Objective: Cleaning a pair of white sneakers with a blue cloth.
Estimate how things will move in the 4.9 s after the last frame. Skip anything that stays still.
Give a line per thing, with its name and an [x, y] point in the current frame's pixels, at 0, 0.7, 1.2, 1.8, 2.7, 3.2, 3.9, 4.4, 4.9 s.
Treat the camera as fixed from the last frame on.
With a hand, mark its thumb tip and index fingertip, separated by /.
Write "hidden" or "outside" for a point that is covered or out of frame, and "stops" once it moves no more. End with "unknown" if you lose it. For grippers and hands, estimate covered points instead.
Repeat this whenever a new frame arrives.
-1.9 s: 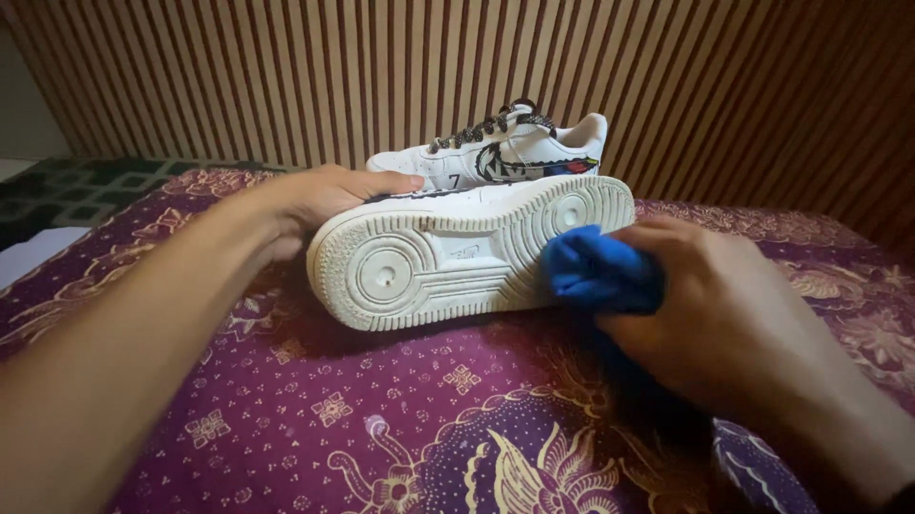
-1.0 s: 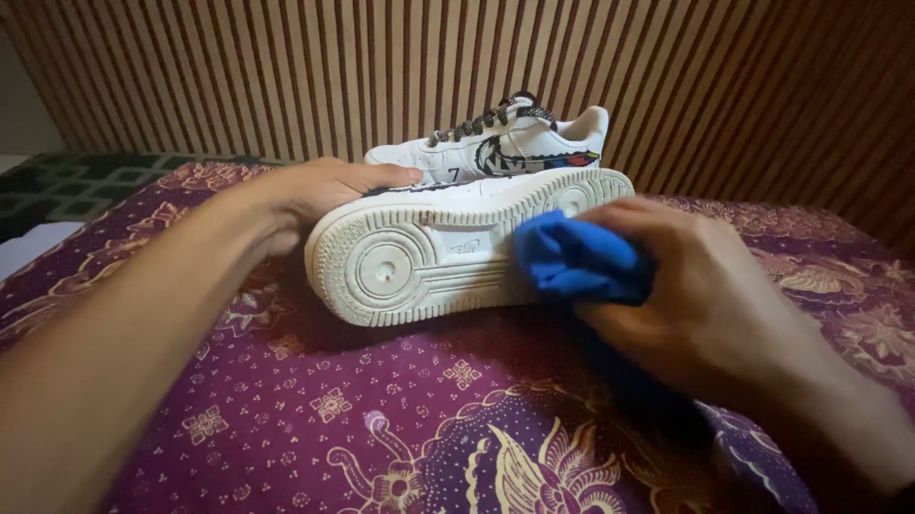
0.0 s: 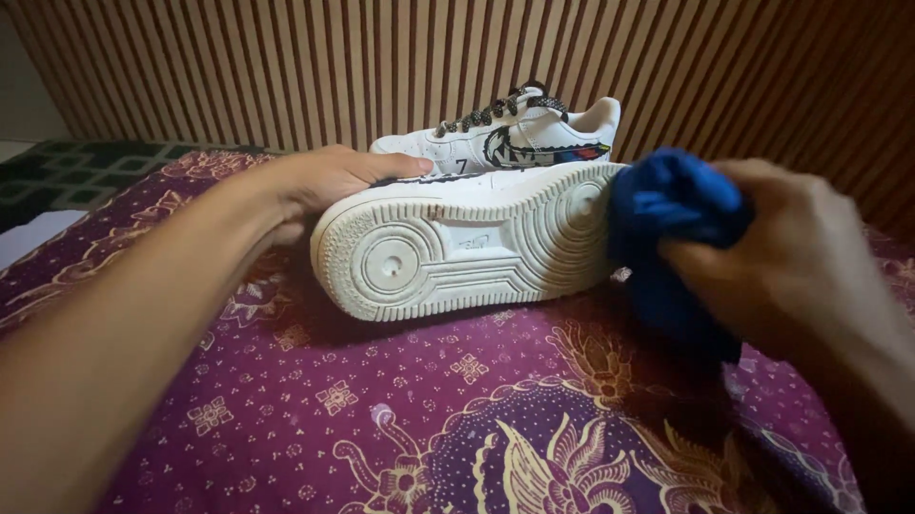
white sneaker with patterned swoosh: [475, 236] [476, 240] [474, 237] [472, 238] [474, 241] [475, 241] [472, 241] [508, 225] [527, 232]
blue cloth: [675, 236] [669, 231] [601, 262] [583, 273] [658, 235] [579, 287] [579, 277] [762, 208] [755, 269]
left hand: [428, 167]/[415, 193] [429, 170]/[418, 199] [423, 170]/[412, 196] [420, 170]/[414, 202] [425, 169]/[412, 204] [423, 172]/[412, 210] [424, 170]/[411, 203] [466, 142]/[437, 180] [495, 146]/[458, 188]
right hand: [681, 247]/[690, 187] [665, 232]/[681, 177] [593, 315]/[577, 247] [576, 323]/[560, 248] [644, 257]/[648, 194] [579, 337]/[553, 267] [577, 319]/[560, 253] [751, 223]/[770, 179] [723, 301]/[765, 204]

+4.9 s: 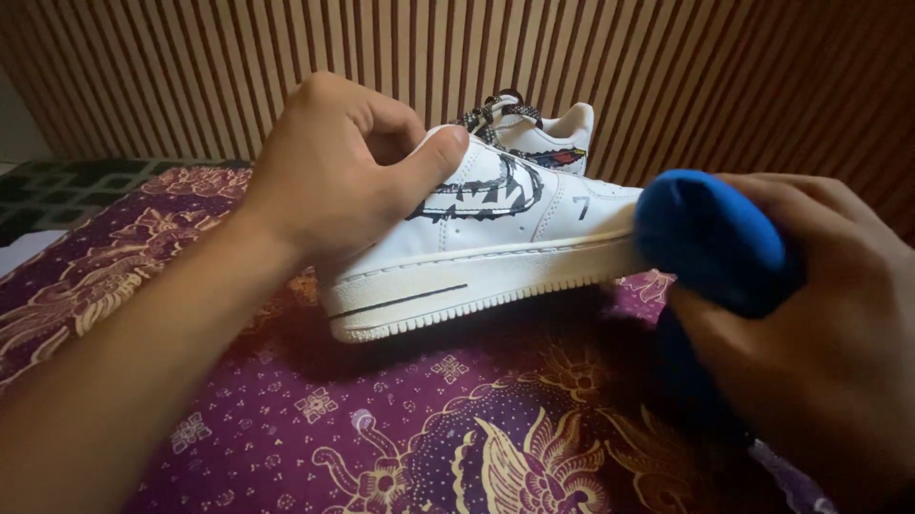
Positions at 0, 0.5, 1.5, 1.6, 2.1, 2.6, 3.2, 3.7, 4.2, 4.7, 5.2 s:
blue cloth: [712, 257] [641, 277] [734, 260] [727, 264] [700, 299] [692, 288] [673, 278] [690, 265] [748, 257] [728, 254] [748, 258]
left hand: [456, 149]/[424, 192] [452, 149]/[424, 187] [457, 152]/[420, 189] [455, 152]/[421, 189] [455, 153]/[421, 192] [452, 149]/[415, 195] [450, 142]/[410, 194] [446, 142]/[413, 190] [449, 146]/[413, 193] [445, 140]/[421, 190] [437, 136]/[434, 179]
right hand: [685, 290]/[718, 194] [585, 332]/[638, 200] [700, 298]/[731, 191] [667, 313]/[733, 195] [667, 352]/[679, 223] [661, 317]/[698, 203] [647, 311]/[710, 208] [660, 295]/[725, 208] [720, 265]/[779, 183] [674, 317]/[699, 228] [653, 317]/[686, 228]

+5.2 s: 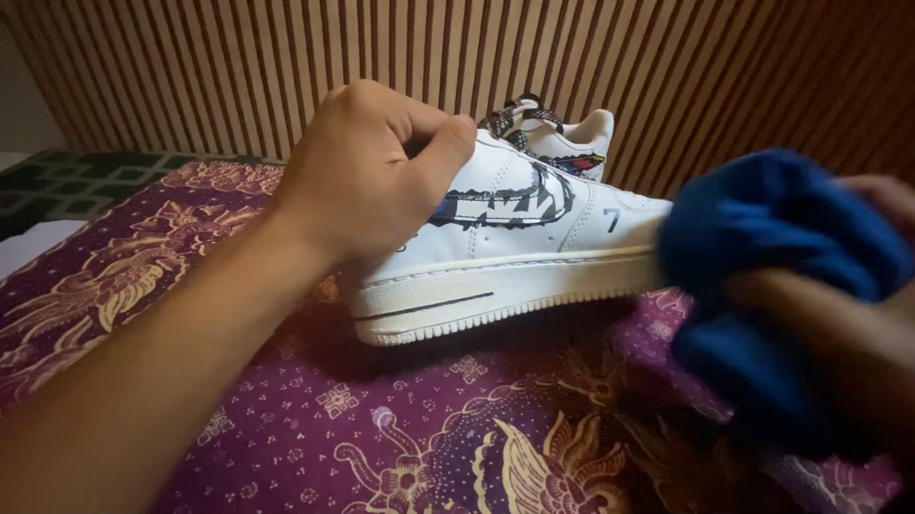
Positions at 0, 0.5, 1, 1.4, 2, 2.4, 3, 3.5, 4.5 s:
white sneaker with patterned swoosh: [518, 240] [517, 235] [515, 241] [525, 249] [524, 252] [526, 250] [532, 256] [529, 261] [526, 272]
blue cloth: [772, 260] [748, 283] [752, 299] [798, 253] [789, 258] [794, 231] [789, 214] [752, 220] [624, 160]
left hand: [467, 130]/[460, 174] [447, 110]/[439, 158] [393, 70]/[375, 149] [416, 86]/[385, 158] [422, 95]/[387, 166] [427, 96]/[386, 164] [445, 97]/[393, 167] [446, 102]/[393, 174] [449, 118]/[408, 182]
right hand: [673, 317]/[708, 230] [720, 300]/[767, 212] [717, 310]/[762, 224] [765, 274]/[829, 197] [727, 284]/[774, 206] [697, 282]/[722, 216] [713, 243]/[739, 184] [691, 234]/[726, 164] [607, 181]/[598, 109]

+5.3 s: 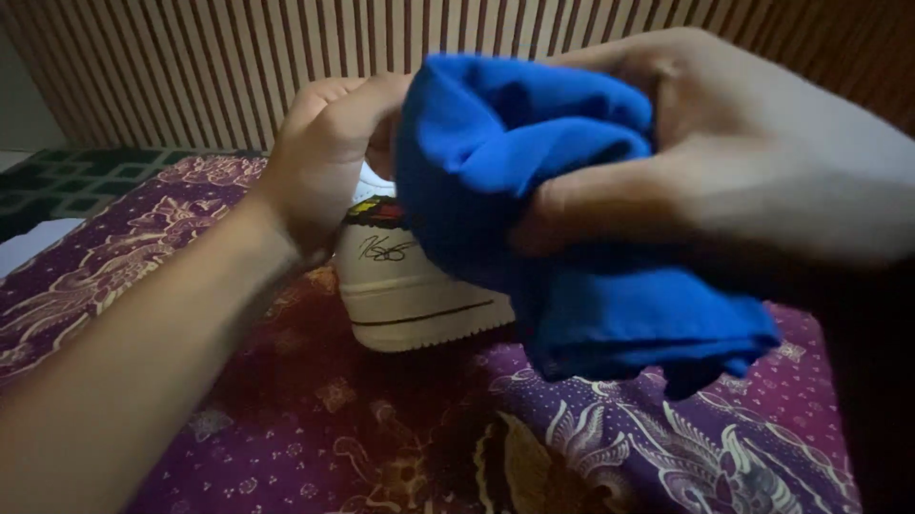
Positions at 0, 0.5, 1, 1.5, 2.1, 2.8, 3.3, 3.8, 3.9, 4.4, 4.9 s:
white sneaker with patterned swoosh: [457, 293] [410, 303] [510, 216] [506, 208] [505, 211] [499, 210] [494, 207] [492, 204] [501, 212] [502, 216] [505, 220]
blue cloth: [543, 193] [489, 215] [303, 329] [416, 335] [453, 331] [537, 306] [571, 290] [568, 287] [516, 306] [363, 386] [340, 397]
left hand: [416, 79]/[410, 141] [394, 72]/[397, 139] [399, 75]/[380, 140] [400, 75]/[376, 139] [392, 73]/[373, 139] [392, 73]/[373, 136] [386, 73]/[363, 133] [388, 73]/[371, 135] stops
right hand: [542, 232]/[518, 126] [498, 262]/[480, 166] [323, 400]/[294, 286] [424, 401]/[381, 278] [458, 375]/[440, 258] [549, 352]/[527, 242] [589, 317]/[594, 223] [553, 340]/[557, 239] [505, 359]/[515, 250] [401, 454]/[364, 313] [412, 458]/[370, 320]

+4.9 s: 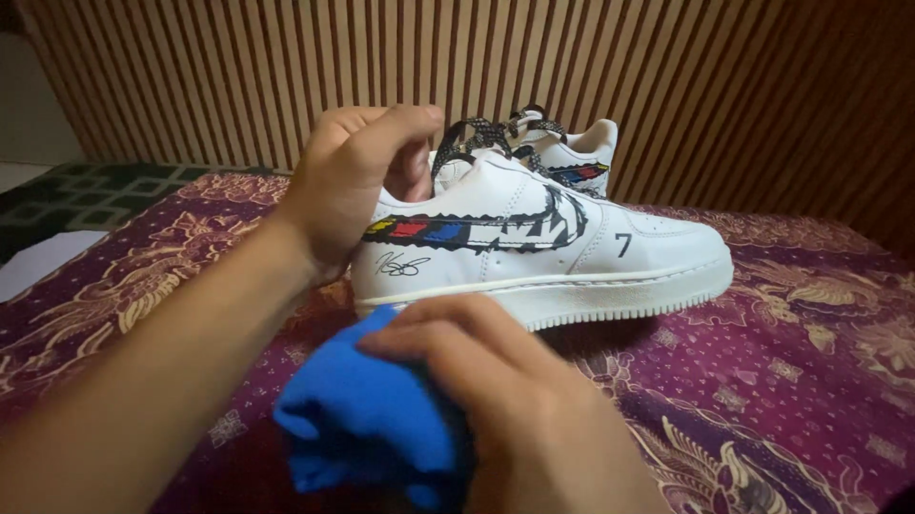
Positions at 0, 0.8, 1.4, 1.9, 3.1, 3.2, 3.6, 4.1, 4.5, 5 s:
blue cloth: [375, 414] [537, 362] [601, 344] [563, 360] [559, 356] [562, 358] [556, 352] [533, 361] [321, 420] [338, 406]
right hand: [439, 478]/[406, 342] [533, 417]/[504, 317] [592, 393]/[571, 299] [557, 411]/[550, 314] [542, 404]/[542, 302] [544, 412]/[535, 312] [549, 398]/[550, 297] [535, 414]/[526, 308] [385, 421]/[359, 348] [384, 477]/[360, 342]

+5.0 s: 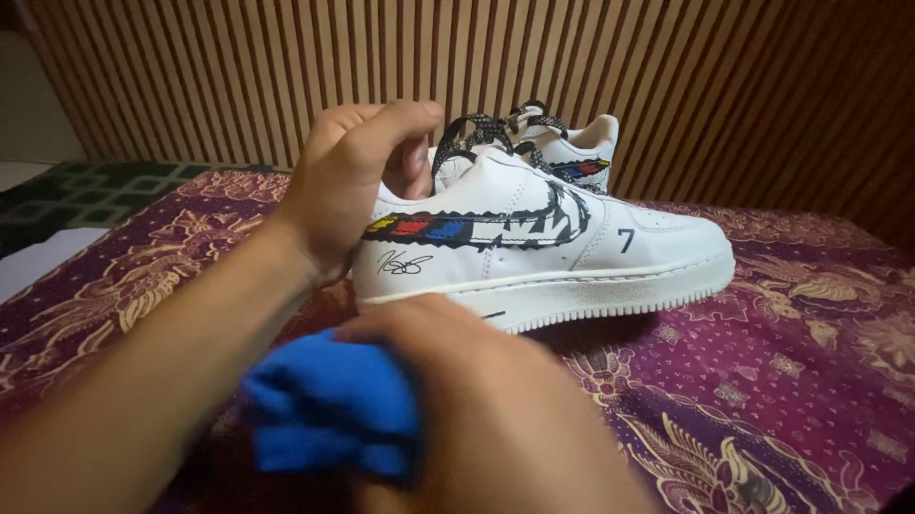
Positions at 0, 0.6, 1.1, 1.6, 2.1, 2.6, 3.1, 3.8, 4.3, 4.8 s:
white sneaker with patterned swoosh: [530, 248] [530, 244] [527, 243] [523, 249] [517, 255] [523, 259] [523, 251] [523, 271] [525, 274] [528, 292]
blue cloth: [335, 407] [496, 379] [640, 335] [810, 312] [726, 344] [673, 364] [809, 272] [766, 287] [776, 277] [786, 268]
left hand: [425, 112]/[407, 168] [427, 110]/[405, 171] [425, 112]/[402, 167] [441, 128]/[389, 165] [432, 126]/[392, 165] [441, 124]/[408, 166] [448, 134]/[399, 172] [456, 138]/[384, 176] [462, 139]/[408, 180] [455, 142]/[392, 198]
right hand: [382, 478]/[357, 341] [518, 428]/[483, 303] [618, 367]/[624, 281] [749, 326]/[776, 258] [704, 380]/[715, 290] [678, 399]/[686, 306] [819, 283]/[863, 225] [731, 312]/[765, 236] unknown

